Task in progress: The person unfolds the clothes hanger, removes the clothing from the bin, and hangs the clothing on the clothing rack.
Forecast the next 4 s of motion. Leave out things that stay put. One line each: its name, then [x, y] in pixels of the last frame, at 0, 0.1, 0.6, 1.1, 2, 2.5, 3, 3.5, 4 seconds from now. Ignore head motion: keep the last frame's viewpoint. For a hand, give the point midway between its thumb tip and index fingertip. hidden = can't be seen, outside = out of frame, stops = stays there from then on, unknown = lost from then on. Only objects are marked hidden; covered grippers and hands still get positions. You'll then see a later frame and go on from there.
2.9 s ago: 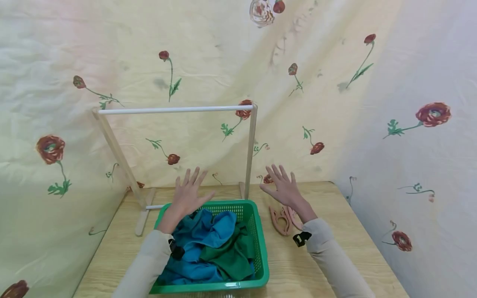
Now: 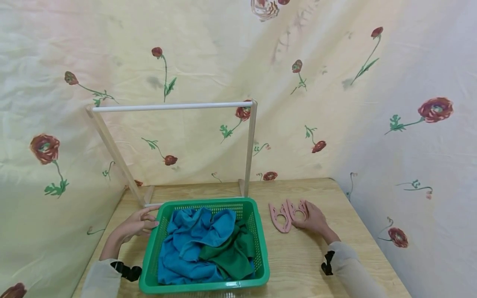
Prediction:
pink folding clothes hanger: [297, 214] [297, 213] [297, 212] [297, 210] [296, 208] [297, 208] [299, 207] [300, 202] [294, 190]
right hand: [307, 211] [307, 211] [307, 211] [306, 210] [306, 208] [307, 208] [306, 208] [306, 200] [298, 189]

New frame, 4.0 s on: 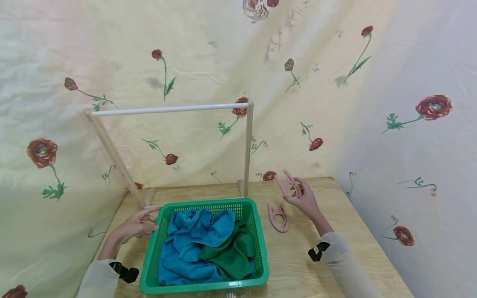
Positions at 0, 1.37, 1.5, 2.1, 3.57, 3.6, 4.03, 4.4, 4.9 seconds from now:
pink folding clothes hanger: [290, 187] [258, 178] [255, 179] [243, 181] [230, 194] [230, 194] [228, 191] [226, 184] [226, 182]
left hand: [167, 216] [167, 215] [169, 208] [212, 184] [228, 181] [228, 181] [227, 180] [224, 174] [220, 169]
right hand: [296, 187] [263, 178] [262, 178] [249, 181] [248, 182] [249, 182] [245, 179] [242, 173] [247, 169]

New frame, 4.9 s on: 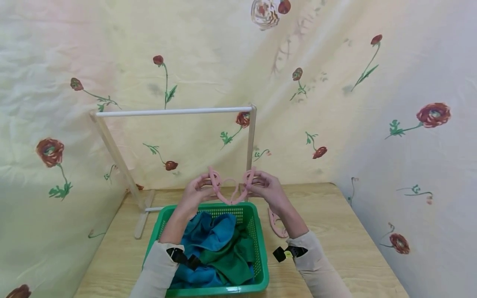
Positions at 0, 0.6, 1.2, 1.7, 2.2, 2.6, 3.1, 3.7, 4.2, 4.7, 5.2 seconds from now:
pink folding clothes hanger: [232, 195] [232, 191] [233, 185] [236, 182] [234, 176] [232, 172] [232, 178] [234, 188] [236, 184] [235, 181] [233, 178]
left hand: [225, 181] [216, 179] [215, 184] [220, 194] [224, 193] [221, 188] [219, 191] [220, 198] [223, 197] [223, 194] [220, 190]
right hand: [253, 180] [262, 185] [267, 177] [271, 174] [270, 173] [269, 178] [266, 189] [267, 196] [270, 189] [271, 183] [275, 174]

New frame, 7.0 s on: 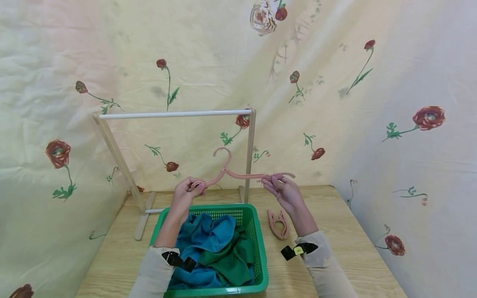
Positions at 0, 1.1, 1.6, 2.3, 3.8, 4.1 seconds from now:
pink folding clothes hanger: [224, 171] [228, 186] [231, 187] [231, 179] [238, 174] [239, 171]
left hand: [212, 184] [218, 202] [220, 203] [211, 189] [205, 188] [204, 188]
right hand: [279, 177] [287, 184] [290, 186] [290, 184] [297, 180] [297, 180]

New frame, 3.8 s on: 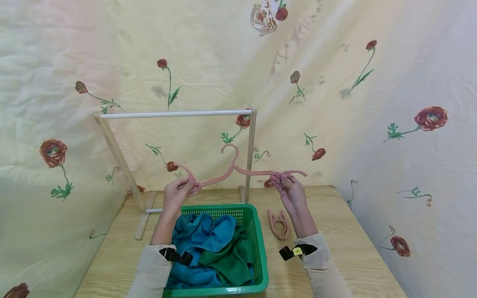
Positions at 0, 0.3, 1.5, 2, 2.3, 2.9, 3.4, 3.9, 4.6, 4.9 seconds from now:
pink folding clothes hanger: [234, 166] [235, 164] [239, 162] [237, 159] [233, 156] [240, 163] [249, 169] [250, 173] [255, 172] [260, 173]
left hand: [202, 179] [202, 178] [203, 177] [200, 174] [196, 172] [202, 175] [211, 177] [214, 179] [219, 187] [217, 197]
right hand: [290, 174] [291, 174] [289, 177] [285, 175] [280, 177] [269, 162] [258, 167] [257, 171] [263, 168] [267, 169]

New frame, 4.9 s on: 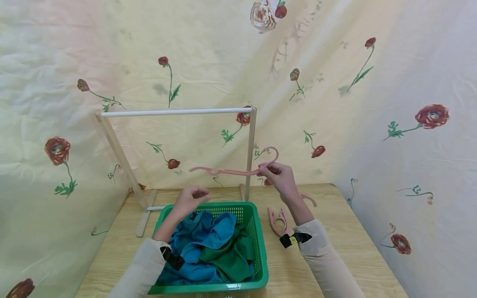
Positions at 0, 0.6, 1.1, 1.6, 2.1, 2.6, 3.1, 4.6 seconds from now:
pink folding clothes hanger: [260, 171] [269, 178] [269, 183] [270, 184] [273, 185] [282, 184] [290, 186] [279, 187]
blue shirt: [196, 245] [196, 245] [199, 250] [198, 248] [201, 243] [216, 245] [228, 270] [227, 258]
left hand: [217, 195] [213, 213] [213, 217] [214, 218] [212, 204] [210, 191] [208, 192] [216, 193]
right hand: [267, 167] [276, 175] [276, 179] [277, 182] [281, 182] [289, 181] [296, 183] [286, 185]

